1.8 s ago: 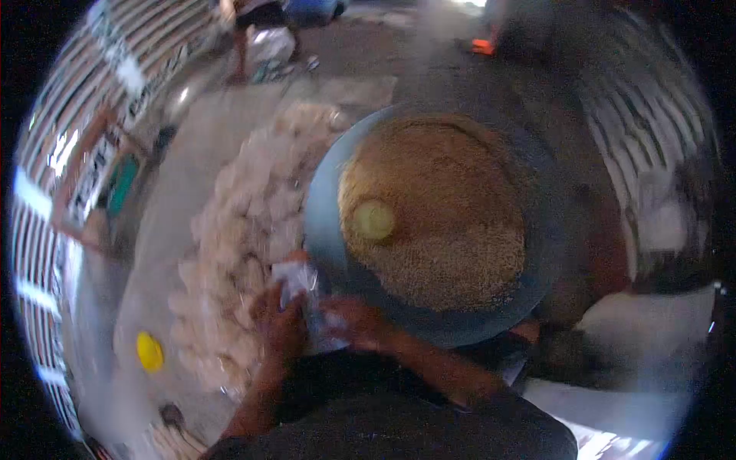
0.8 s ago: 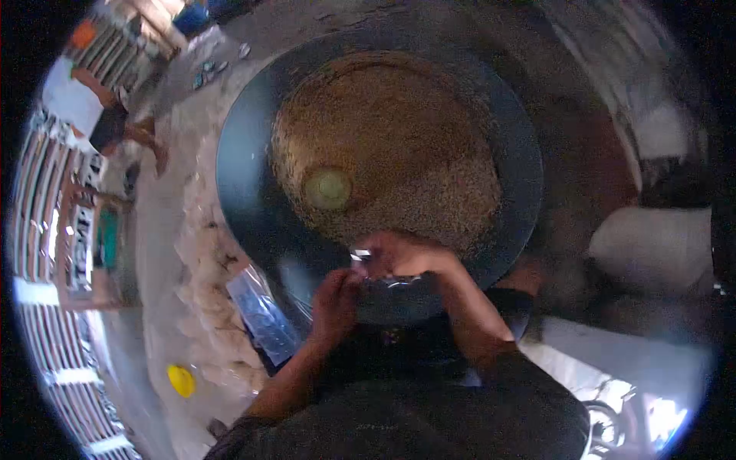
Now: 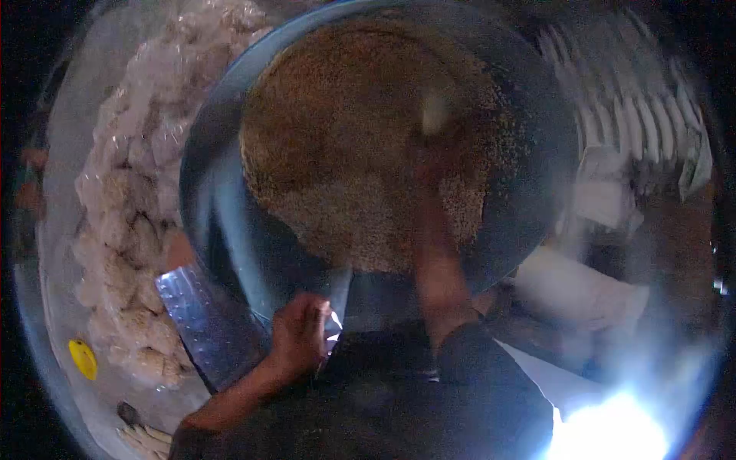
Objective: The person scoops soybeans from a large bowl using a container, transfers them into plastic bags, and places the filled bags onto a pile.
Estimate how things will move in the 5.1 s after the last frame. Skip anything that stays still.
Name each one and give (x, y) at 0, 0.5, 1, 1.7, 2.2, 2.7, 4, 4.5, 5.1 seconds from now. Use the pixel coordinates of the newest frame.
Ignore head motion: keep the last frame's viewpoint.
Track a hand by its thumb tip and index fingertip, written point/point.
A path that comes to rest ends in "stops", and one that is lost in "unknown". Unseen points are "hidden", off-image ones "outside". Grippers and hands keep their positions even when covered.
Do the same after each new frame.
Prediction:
small pale yellow scoop bowl: (435, 115) (397, 132) (404, 248) (433, 281) (430, 271) (362, 156) stops
clear plastic bag: (331, 308) (311, 291) (331, 315) (407, 277) (398, 268) (407, 254) (434, 241) (236, 336) hidden
left hand: (323, 304)/(319, 313) (307, 295)/(310, 299) (336, 295)/(325, 284) (416, 281)/(417, 273) (398, 279)/(393, 259) (390, 264)/(385, 257) (455, 240)/(460, 217) (211, 343)/(185, 320) (114, 327)/(105, 319)
right hand: (375, 144)/(397, 122) (396, 155)/(413, 148) (470, 284)/(438, 261) (433, 263)/(426, 257) (420, 245)/(424, 234) (424, 234)/(425, 223) (457, 200)/(417, 186) (391, 242)/(396, 205) (384, 291)/(389, 272)

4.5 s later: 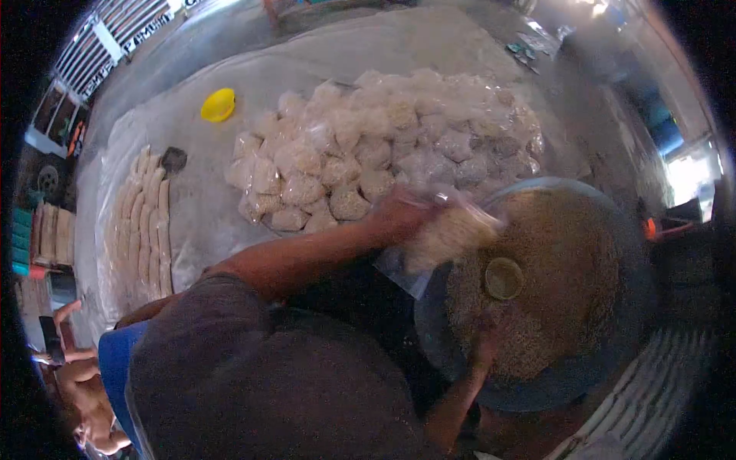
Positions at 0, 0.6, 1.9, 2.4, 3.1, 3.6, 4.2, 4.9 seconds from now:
small pale yellow scoop bowl: (503, 278) (503, 278) (503, 278) (503, 277) (488, 317) (486, 315) (493, 314) (485, 319)
clear plastic bag: hidden hidden (479, 334) (478, 304) (446, 255) (445, 284) (443, 294) (453, 299)
left hand: (436, 221)/(450, 202) (353, 144)/(350, 135) (484, 343)/(507, 330) (478, 277)/(467, 291) (425, 208)/(416, 224) (444, 242)/(433, 252) (462, 261)/(453, 268) (455, 284)/(450, 286)
right hand: (487, 314)/(500, 309) (437, 342)/(448, 340) (468, 339)/(470, 335) (520, 285)/(532, 282) (496, 313)/(518, 306) (503, 339)/(501, 332) (509, 345)/(506, 339) (509, 351)/(502, 337)

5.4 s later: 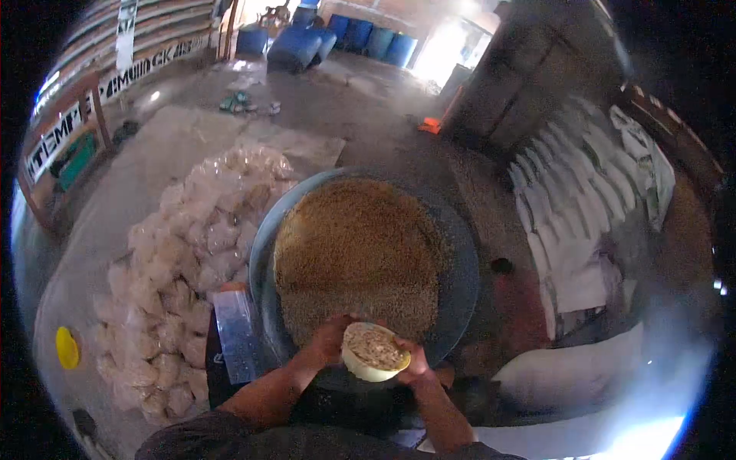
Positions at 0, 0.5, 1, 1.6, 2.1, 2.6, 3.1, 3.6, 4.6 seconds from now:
small pale yellow scoop bowl: (374, 351) (395, 361) (398, 356) (338, 281) stops
clear plastic bag: (345, 328) (368, 344) (367, 344) (370, 346) (381, 266) (363, 299) (176, 358) (112, 345) hidden
left hand: (351, 330)/(360, 321) (366, 343)/(368, 341) (362, 349)/(363, 338) (363, 347)/(362, 343) (356, 276)/(353, 260) (355, 291)/(347, 278) (157, 358)/(152, 352) (119, 366)/(115, 366) (284, 342)/(282, 330)
right hand: (404, 338)/(379, 333) (389, 332)/(391, 337) (377, 333)/(389, 326) (373, 336)/(381, 323) (416, 277)/(412, 268) (389, 286)/(360, 280) (270, 340)/(268, 336) (288, 255)/(293, 242) (327, 311)/(323, 298)

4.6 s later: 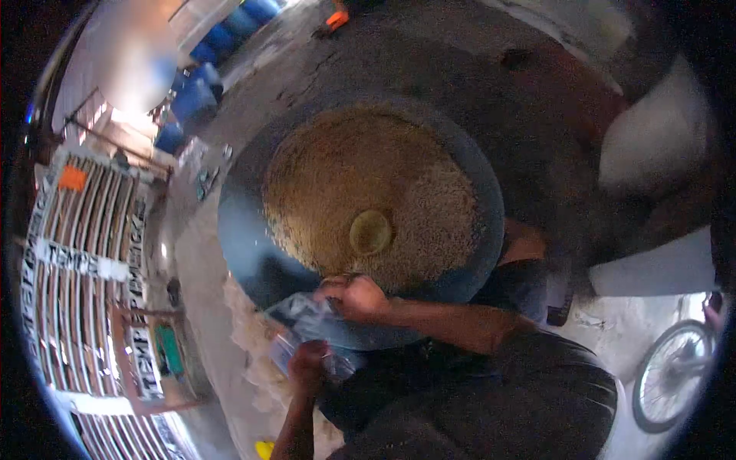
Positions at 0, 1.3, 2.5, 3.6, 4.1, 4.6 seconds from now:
small pale yellow scoop bowl: (370, 232) (351, 238) (377, 261) (424, 272) (429, 262) (410, 267)
clear plastic bag: (308, 322) (354, 307) (342, 323) (390, 273) (377, 262) (394, 267)
left hand: (320, 357)/(319, 343) (355, 316)/(359, 315) (347, 328)/(353, 328) (396, 275)/(402, 265) (396, 268)/(397, 258) (395, 274)/(394, 265)
right hand: (332, 304)/(321, 296) (341, 234)/(348, 214) (367, 254)/(373, 252) (393, 272)/(394, 265) (404, 263)/(407, 245) (372, 264)/(390, 246)

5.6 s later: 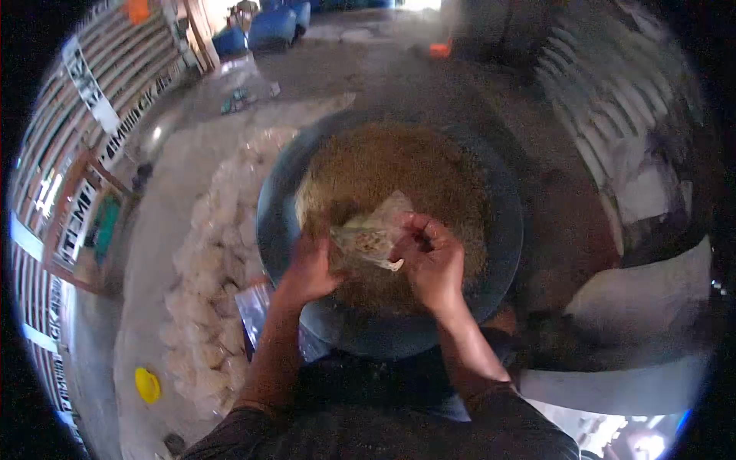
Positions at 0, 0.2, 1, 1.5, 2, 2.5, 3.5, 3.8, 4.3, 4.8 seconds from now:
small pale yellow scoop bowl: (377, 275) (370, 271) (370, 271) (370, 271) (370, 271) (370, 271) (360, 273) (432, 236) (376, 271) (360, 280)
clear plastic bag: (373, 235) (397, 235) (189, 314) (175, 336) hidden hidden hidden hidden hidden hidden
clear plastic bag: (280, 304) (280, 304) (280, 304) (280, 304) (277, 306) (329, 336) (357, 324) (353, 317) (328, 304) (297, 315)
left hand: (331, 247)/(331, 224) (388, 219)/(389, 206) (164, 307)/(164, 301) (185, 335)/(183, 339) (274, 332)/(257, 304) (332, 318)/(326, 296) (343, 341)/(342, 340) (346, 340)/(345, 338) (324, 329)/(329, 322) (283, 294)/(287, 299)
right hand: (400, 235)/(403, 217) (423, 220)/(442, 209) (245, 250)/(245, 251) (378, 273)/(383, 260) (287, 313)/(288, 304) (338, 330)/(331, 312) (366, 271)/(380, 249) (432, 246)/(429, 218) (382, 272)/(384, 263) (383, 276)/(382, 274)

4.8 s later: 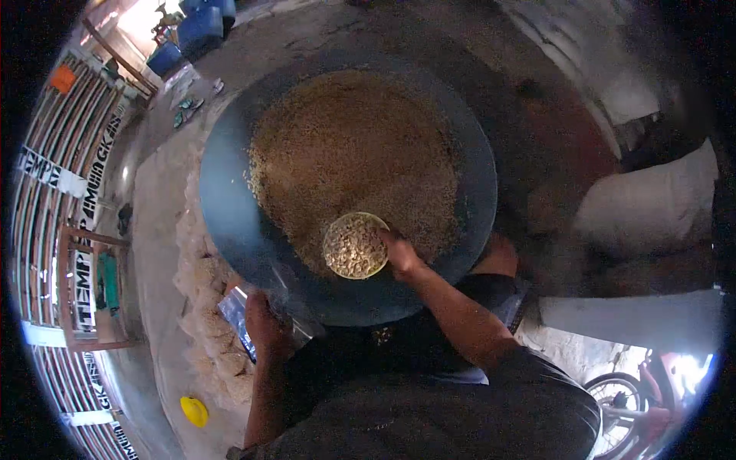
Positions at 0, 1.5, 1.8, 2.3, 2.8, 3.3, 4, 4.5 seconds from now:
small pale yellow scoop bowl: (355, 245) (458, 265) (458, 259) (338, 180) stops
clear plastic bag: (290, 313) (419, 268) (421, 266) (377, 259) (372, 202) (287, 239) (203, 360) hidden
left hand: (270, 295)/(276, 297) (403, 266)/(409, 256) (410, 271)/(407, 262) (345, 267)/(343, 255) (351, 194)/(344, 186) (269, 241)/(253, 225) (215, 358)/(216, 363) (287, 320)/(279, 301)
right hand: (377, 234)/(376, 232) (408, 243)/(424, 231) (414, 238)/(428, 233) (397, 232)/(395, 226) (399, 186)/(372, 184) (299, 212)/(280, 221) (344, 245)/(353, 231) (285, 309)/(285, 298)

